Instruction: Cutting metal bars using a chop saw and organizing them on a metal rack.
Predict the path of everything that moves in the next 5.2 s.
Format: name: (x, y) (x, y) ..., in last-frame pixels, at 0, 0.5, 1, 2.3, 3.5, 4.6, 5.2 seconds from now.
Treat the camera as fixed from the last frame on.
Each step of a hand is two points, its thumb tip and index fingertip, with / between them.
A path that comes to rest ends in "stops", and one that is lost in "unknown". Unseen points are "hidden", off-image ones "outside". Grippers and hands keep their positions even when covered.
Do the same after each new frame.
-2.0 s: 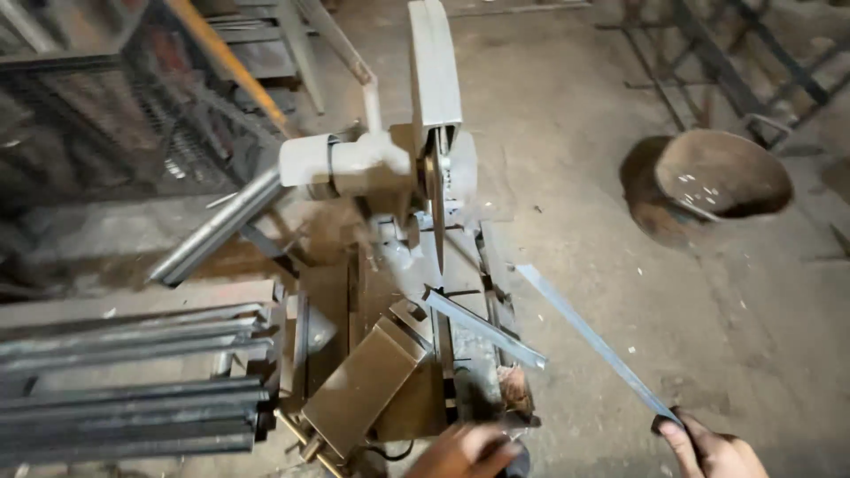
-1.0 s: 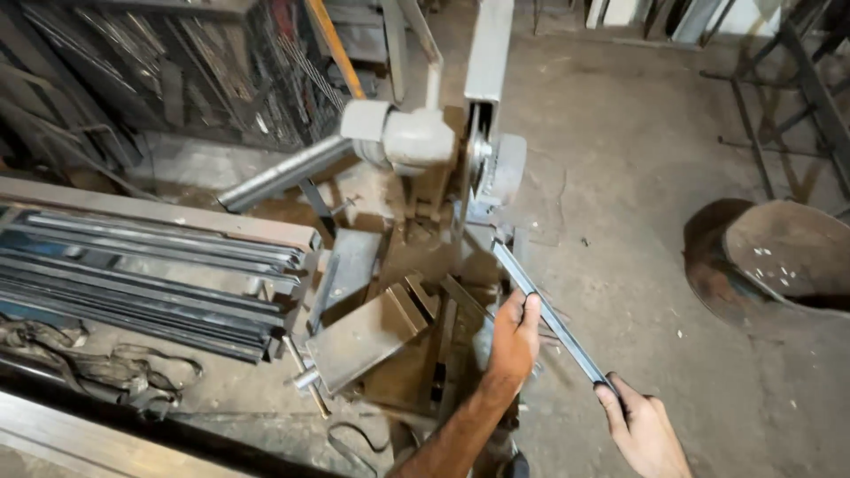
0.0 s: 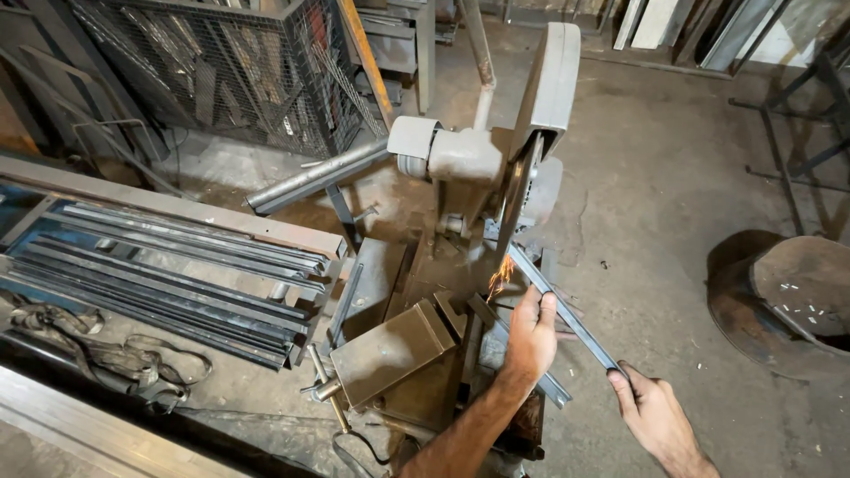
right hand: (612, 375)/(616, 386) (612, 376)/(618, 384) (615, 379)/(621, 383) (613, 386)/(617, 391) (620, 393)/(628, 387) (620, 371)/(624, 369) (618, 367)/(627, 377)

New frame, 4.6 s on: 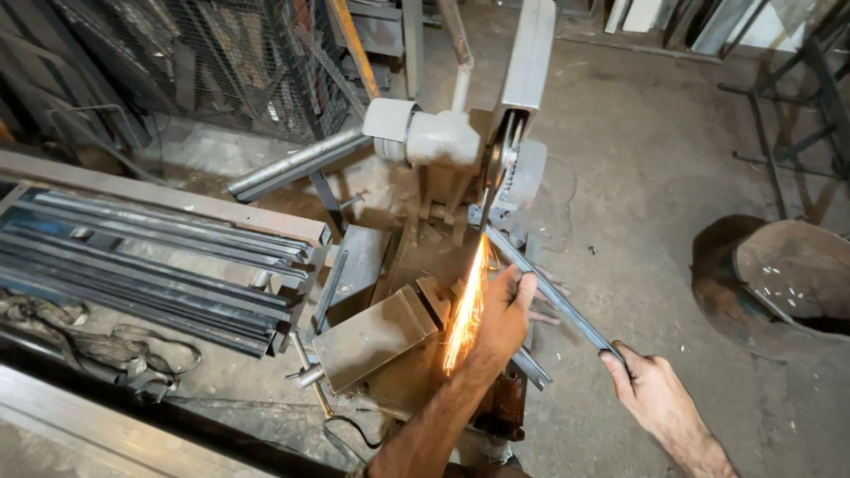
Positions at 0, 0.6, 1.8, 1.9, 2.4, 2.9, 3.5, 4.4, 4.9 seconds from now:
steel angle bar with mitred end: (559, 301) (557, 296) (551, 282) (551, 282) (548, 276) (568, 282) (606, 328) (549, 291) (545, 289)
left hand: (533, 274)/(549, 280) (533, 272)/(548, 277) (527, 259)/(542, 264) (527, 261)/(541, 264) (524, 254)/(539, 258) (554, 265)/(556, 273) (601, 298)/(602, 294) (533, 262)/(548, 257) (527, 261)/(540, 259)
right hand: (605, 359)/(609, 357) (604, 355)/(612, 365) (597, 335)/(602, 341) (597, 335)/(600, 338) (590, 325)/(597, 334) (601, 337)/(609, 360) (631, 371)/(634, 406) (566, 342)/(574, 371) (568, 338)/(579, 365)

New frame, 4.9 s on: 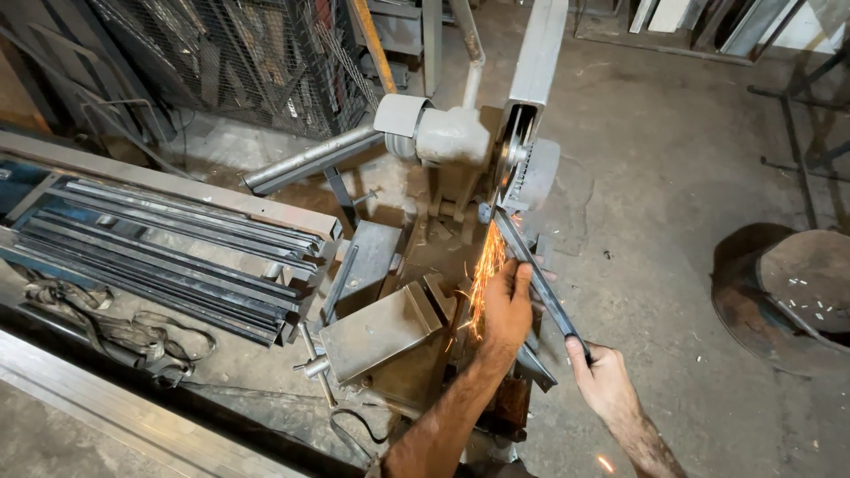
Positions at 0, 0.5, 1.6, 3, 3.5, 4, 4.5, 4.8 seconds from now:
steel angle bar with mitred end: (546, 292) (566, 323) (576, 323) (516, 326) (517, 329) (515, 358) (549, 384) (543, 375)
left hand: (526, 264)/(541, 262) (555, 287)/(563, 282) (572, 296)/(585, 306) (512, 299)/(529, 305) (513, 301)/(531, 307) (512, 341)/(526, 346) (563, 353)/(539, 359) (563, 338)/(537, 345)
right hand: (569, 342)/(581, 371) (576, 355)/(583, 386) (587, 385)/(582, 418) (515, 377)/(510, 409) (511, 378)/(502, 404) (524, 418)/(516, 443) (560, 431)/(529, 448) (561, 414)/(529, 434)

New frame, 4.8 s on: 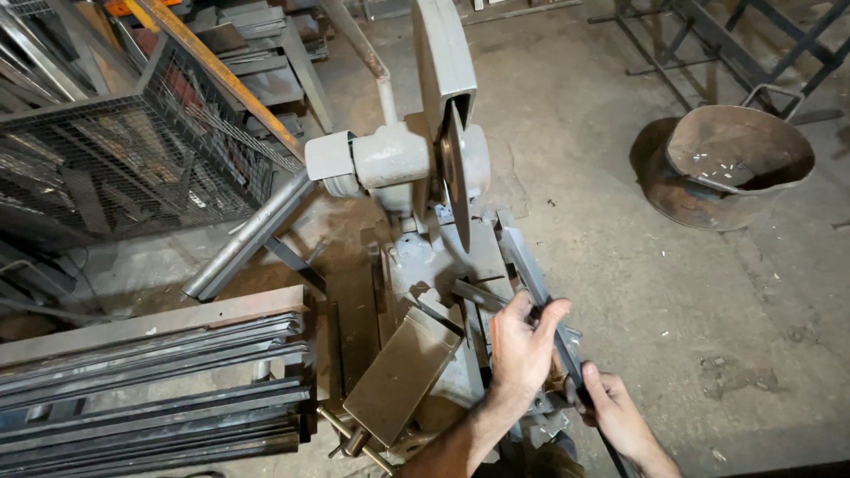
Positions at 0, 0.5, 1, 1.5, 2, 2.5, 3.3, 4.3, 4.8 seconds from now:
steel angle bar with mitred end: (560, 343) (548, 330) (546, 322) (543, 320) (552, 334) (555, 336) (549, 330) (546, 335) (548, 346)
left hand: (566, 302)/(545, 320) (541, 290)/(537, 290) (537, 292)/(539, 293) (535, 293)/(537, 292) (546, 303)/(543, 303) (557, 303)/(552, 312) (531, 297)/(535, 294) (526, 302)/(535, 303) (542, 311)/(544, 316)
right hand: (590, 368)/(572, 401) (584, 353)/(578, 398) (587, 355)/(595, 397) (585, 357)/(593, 397) (591, 367)/(599, 412) (591, 384)/(584, 383) (579, 383)/(589, 368) (574, 398)/(584, 378) (580, 410)/(589, 395)

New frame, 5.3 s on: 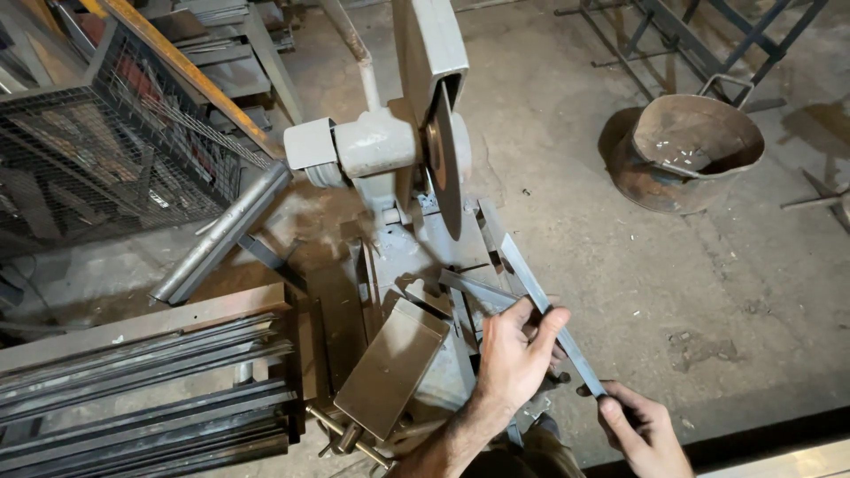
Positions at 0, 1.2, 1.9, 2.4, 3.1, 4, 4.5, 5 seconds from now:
steel angle bar with mitred end: (563, 337) (583, 359) (512, 335) (475, 335) (378, 354) outside (295, 454) outside
steel angle bar with mitred end: hidden hidden hidden hidden (57, 412) (129, 372) outside outside
left hand: (566, 312)/(560, 312) (592, 328)/(560, 339) (349, 460)/(359, 461) (344, 467)/(342, 459) (152, 407)/(159, 406) (181, 377)/(188, 370) outside outside
right hand: (602, 403)/(592, 394) (625, 406)/(610, 437) (582, 365)/(585, 382) (544, 337)/(544, 346) (389, 427)/(390, 450) outside outside outside

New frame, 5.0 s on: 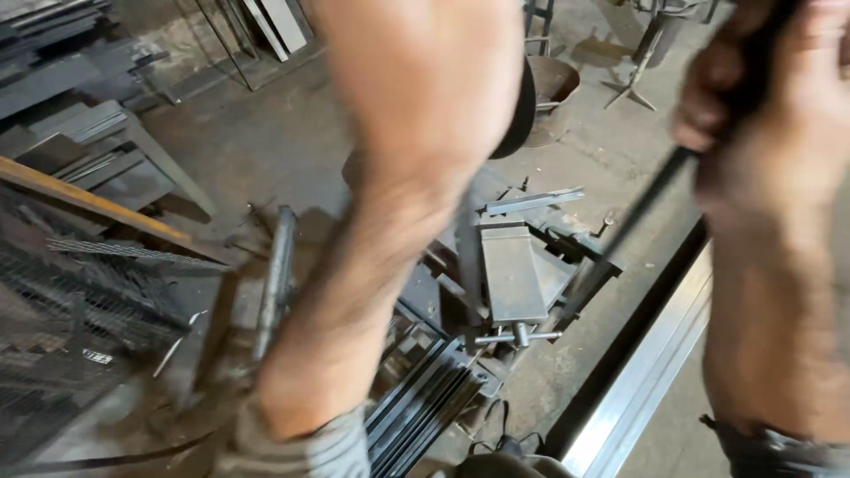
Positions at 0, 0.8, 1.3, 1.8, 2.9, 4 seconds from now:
steel angle bar with mitred end: (711, 119) (605, 42) (590, 3) (567, 24) (578, 5) (572, 31)
steel angle bar with mitred end: (469, 239) outside outside outside outside outside
left hand: outside (563, 13)/outside (561, 55)/(569, 45) (539, 70)/(560, 65) (564, 68)/(578, 71) (566, 79)/(554, 96)
right hand: (811, 43)/(727, 90) (613, 52)/(590, 59) (571, 97)/(565, 76) (563, 114)/(549, 92) (550, 136)/(553, 128) (545, 171)/(538, 157)

